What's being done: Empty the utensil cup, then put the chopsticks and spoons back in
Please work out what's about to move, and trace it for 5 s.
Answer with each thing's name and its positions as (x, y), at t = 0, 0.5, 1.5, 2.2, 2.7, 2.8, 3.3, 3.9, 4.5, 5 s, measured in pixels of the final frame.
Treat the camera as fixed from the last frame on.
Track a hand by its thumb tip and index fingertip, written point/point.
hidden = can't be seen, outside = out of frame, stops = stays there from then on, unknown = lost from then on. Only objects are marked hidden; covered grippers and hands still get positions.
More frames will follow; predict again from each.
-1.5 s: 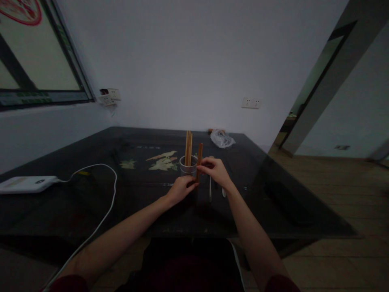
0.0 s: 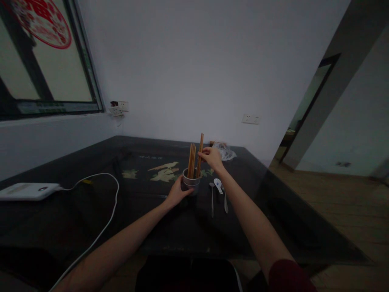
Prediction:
pair of wooden chopsticks: (200, 157) (198, 163) (196, 164) (197, 164) (196, 164) (196, 164) (196, 163) hidden hidden hidden
left hand: (193, 189)/(188, 175) (193, 189)/(188, 175) (193, 189)/(188, 175) (193, 189)/(188, 175) (193, 190)/(188, 176) (193, 190)/(188, 176) (193, 190)/(188, 176) (193, 190)/(188, 175) (193, 189)/(188, 173) (184, 174)/(179, 164)
right hand: (197, 154)/(199, 154) (194, 161)/(198, 161) (194, 163)/(196, 164) (193, 162)/(196, 164) (193, 162)/(196, 165) (194, 162)/(196, 165) (194, 163)/(195, 165) (206, 163)/(205, 166) (223, 173)/(221, 178) (223, 175)/(221, 180)

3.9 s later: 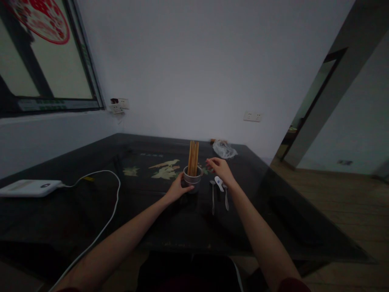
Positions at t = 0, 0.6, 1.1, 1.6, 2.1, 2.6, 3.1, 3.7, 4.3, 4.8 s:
long metal spoon: (213, 196) (213, 196) (213, 196) (213, 196) (213, 196) (213, 199) (213, 199) (216, 197) (208, 170) (184, 160)
left hand: (194, 187)/(189, 173) (193, 186)/(188, 170) (184, 172)/(180, 162) (190, 179)/(193, 175) (219, 196)/(217, 189) (215, 193)/(211, 189) (212, 194)/(210, 193) (219, 188)/(216, 190) (208, 164)/(204, 171) (184, 156)/(185, 159)
right hand: (207, 161)/(206, 164) (224, 171)/(221, 176) (223, 173)/(222, 178) (225, 176)/(223, 180) (226, 178)/(225, 181) (225, 185)/(227, 188) (224, 186)/(227, 189) (227, 181)/(228, 184) (208, 181)/(208, 186) (197, 188)/(203, 179)

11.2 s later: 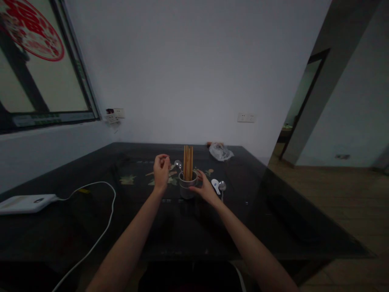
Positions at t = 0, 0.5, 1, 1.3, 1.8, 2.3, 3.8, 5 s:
white ceramic soup spoon: (216, 186) (216, 186) (216, 186) (216, 186) (216, 186) (215, 184) (210, 176) (209, 175)
left hand: (169, 158)/(168, 158) (196, 202)/(194, 205) (193, 200)/(189, 205) (193, 199)/(188, 205) (193, 200)/(188, 205) (193, 201)/(188, 205) (185, 194)/(182, 185) (191, 192)/(188, 180)
right hand: (190, 188)/(197, 169) (216, 173)/(215, 172) (224, 183)/(225, 182) (221, 184)/(222, 185) (216, 183)/(219, 186) (212, 188)/(217, 187) (212, 175)/(213, 178) (209, 177)/(207, 174)

